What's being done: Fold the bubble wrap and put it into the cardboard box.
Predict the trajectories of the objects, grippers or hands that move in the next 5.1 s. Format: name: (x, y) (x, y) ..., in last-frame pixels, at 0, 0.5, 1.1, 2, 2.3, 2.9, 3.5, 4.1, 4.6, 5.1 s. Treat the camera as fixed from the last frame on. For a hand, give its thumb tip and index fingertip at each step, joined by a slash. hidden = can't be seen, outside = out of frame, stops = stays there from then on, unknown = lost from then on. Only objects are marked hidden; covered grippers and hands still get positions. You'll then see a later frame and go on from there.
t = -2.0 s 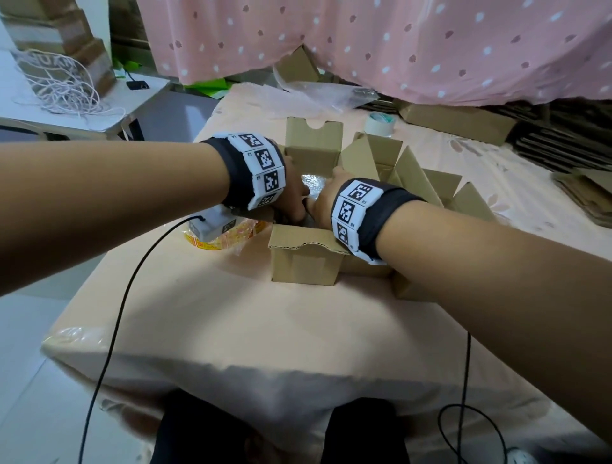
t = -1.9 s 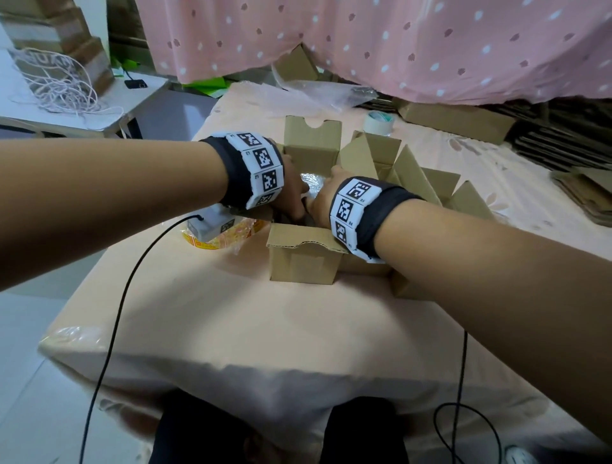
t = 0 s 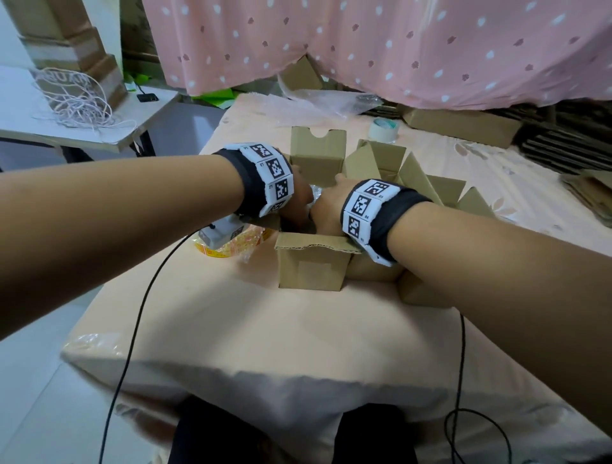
small cardboard box with notched flaps: (314, 241) (314, 241) (297, 246) stops
folded bubble wrap: (315, 198) (295, 219) stops
left hand: (300, 225)/(291, 215) (293, 176)/(255, 126) (253, 193)/(251, 202) (260, 175)/(263, 153) (279, 167)/(260, 124) (273, 171)/(280, 147) (269, 171)/(279, 153) (275, 180)/(291, 178) (295, 265)/(307, 209) (302, 220)/(306, 199)
right hand: (318, 225)/(325, 223) (344, 189)/(346, 179) (348, 208)/(344, 185) (332, 192)/(338, 160) (324, 152)/(330, 134) (323, 181)/(319, 146) (334, 169)/(318, 137) (327, 188)/(316, 182) stops

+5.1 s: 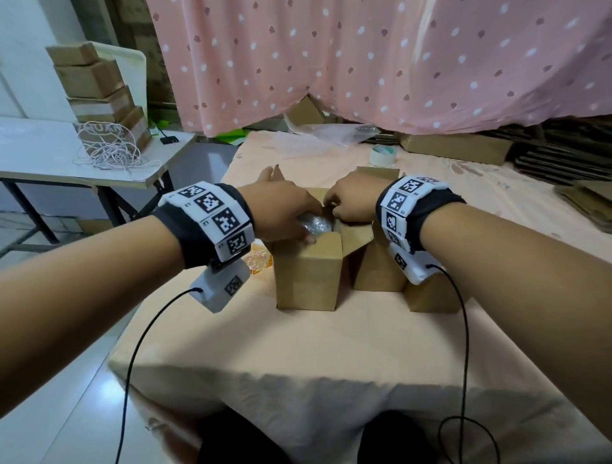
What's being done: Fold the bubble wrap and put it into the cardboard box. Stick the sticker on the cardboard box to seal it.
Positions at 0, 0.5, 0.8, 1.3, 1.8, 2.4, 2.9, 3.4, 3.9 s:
left hand: (315, 235)/(317, 217) (311, 230)/(320, 207) (311, 233)/(321, 202) (310, 235)/(315, 225) (310, 233)/(314, 220) (280, 210)/(258, 183) (323, 209)/(318, 209) (320, 204)/(312, 200) (307, 209)/(310, 215)
right hand: (337, 206)/(325, 201) (335, 207)/(322, 204) (334, 207)/(321, 205) (344, 188)/(355, 163) (315, 204)/(320, 190) (311, 219)/(316, 198) (315, 217)/(317, 181) (312, 215)/(312, 204) (305, 221)/(304, 206)

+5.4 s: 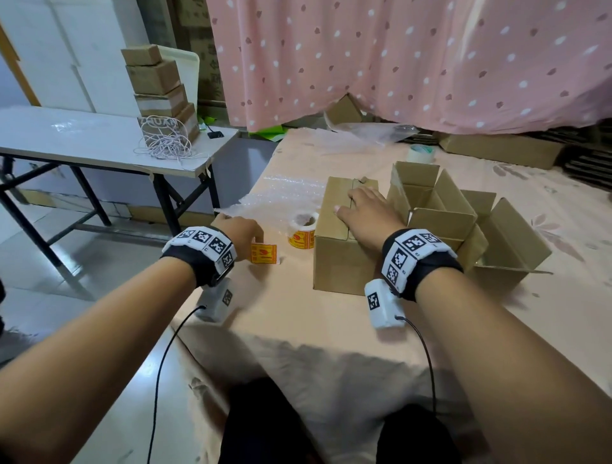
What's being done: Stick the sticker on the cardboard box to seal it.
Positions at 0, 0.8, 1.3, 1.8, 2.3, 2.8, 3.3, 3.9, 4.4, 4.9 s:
yellow and red sticker: hidden hidden hidden (311, 202) (319, 190) (321, 189) (332, 181) (328, 174) (330, 175) (338, 185)
left hand: (256, 248)/(257, 249) (314, 213)/(305, 224) (313, 193)/(277, 209) (319, 208)/(287, 214) (240, 151)/(245, 179) (268, 154)/(259, 179) (319, 179)/(319, 187) (325, 171)/(328, 180) (327, 196)/(329, 182) (341, 200)/(334, 194)
right hand: (338, 205)/(350, 191) (337, 204)/(346, 185) (323, 215)/(308, 173) (325, 205)/(331, 206) (334, 196)/(338, 193) (334, 195)/(337, 192) (341, 188)/(344, 187) (323, 210)/(346, 195) (322, 216)/(347, 205) (316, 222)/(377, 165)

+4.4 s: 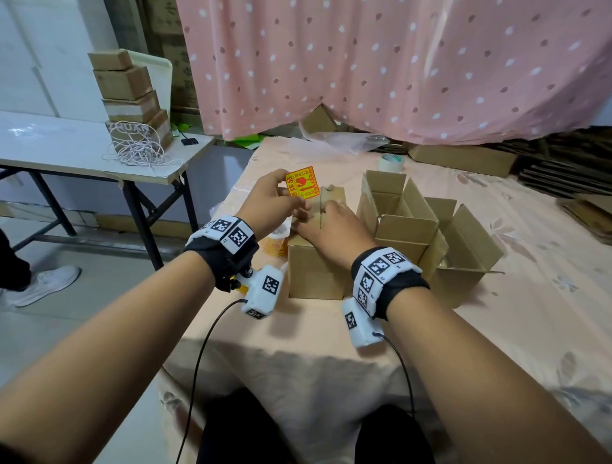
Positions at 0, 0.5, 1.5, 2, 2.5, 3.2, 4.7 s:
yellow and red sticker: (302, 183) (310, 193) (320, 203) (321, 202) (322, 211) (321, 221) (316, 227)
left hand: (300, 203)/(302, 190) (314, 207)/(307, 201) (327, 225)/(324, 209) (311, 208)/(311, 197) (311, 207)/(311, 200) (305, 217)/(310, 203) (303, 223)/(314, 217)
right hand: (295, 223)/(320, 211) (290, 228)/(347, 174) (327, 199)/(330, 203) (334, 200)/(335, 210) (330, 207)/(337, 214) (329, 221)/(319, 211) (330, 229)/(312, 216)

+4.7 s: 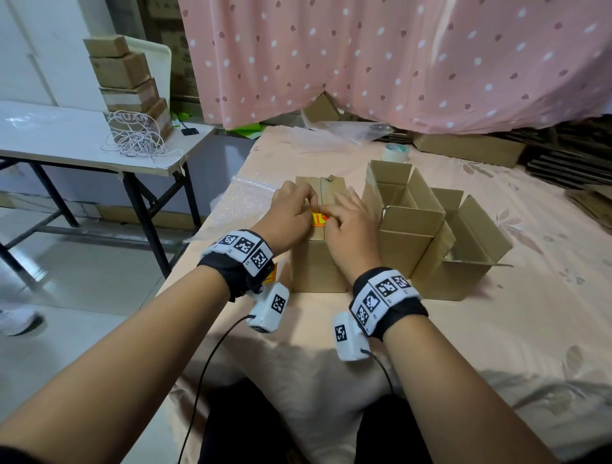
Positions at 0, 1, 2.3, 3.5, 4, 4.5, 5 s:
small cardboard box with notched flaps: (318, 241) (318, 241) (318, 241) (318, 241) (322, 236) (322, 234) (322, 221)
yellow and red sticker: (318, 219) (325, 218) (321, 214) (324, 217) (325, 208) stops
left hand: (305, 215)/(316, 208) (320, 214)/(326, 200) (320, 218)/(318, 197) (323, 223)/(321, 198) (321, 251)/(299, 193) (320, 264)/(318, 226) (324, 247)/(319, 212)
right hand: (332, 221)/(315, 207) (325, 224)/(322, 210) (327, 224)/(325, 206) (325, 225)/(325, 208) (320, 238)/(363, 194) (318, 256)/(331, 226) (319, 240)/(331, 213)

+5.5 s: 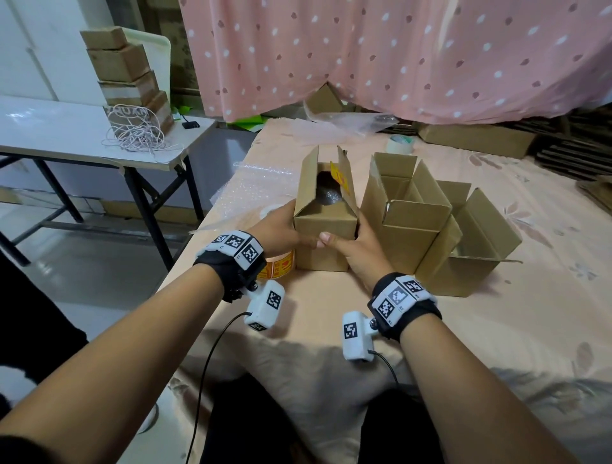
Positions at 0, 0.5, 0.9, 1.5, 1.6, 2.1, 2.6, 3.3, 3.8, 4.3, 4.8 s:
yellow and red sticker: (338, 177) (338, 177) (337, 175) (337, 177) (341, 176) (330, 194) (322, 198) (323, 201) (327, 210) stops
left hand: (328, 244)/(320, 209) (321, 232)/(312, 204) (342, 223)/(326, 198) (335, 208)/(323, 201) (334, 208)/(327, 202) (332, 207)/(329, 208) (321, 211)/(324, 217) (322, 208)/(331, 205) (305, 205)/(331, 202) (325, 224)/(327, 200) (325, 225)/(325, 197)
right hand: (322, 236)/(335, 207) (317, 217)/(355, 174) (333, 177)/(340, 188) (354, 170)/(351, 176) (360, 172)/(356, 177) (343, 206)/(341, 206) (326, 210)/(323, 214) (322, 200)/(315, 199) (333, 197)/(331, 202) (328, 204)/(325, 206) (327, 202)/(325, 202)

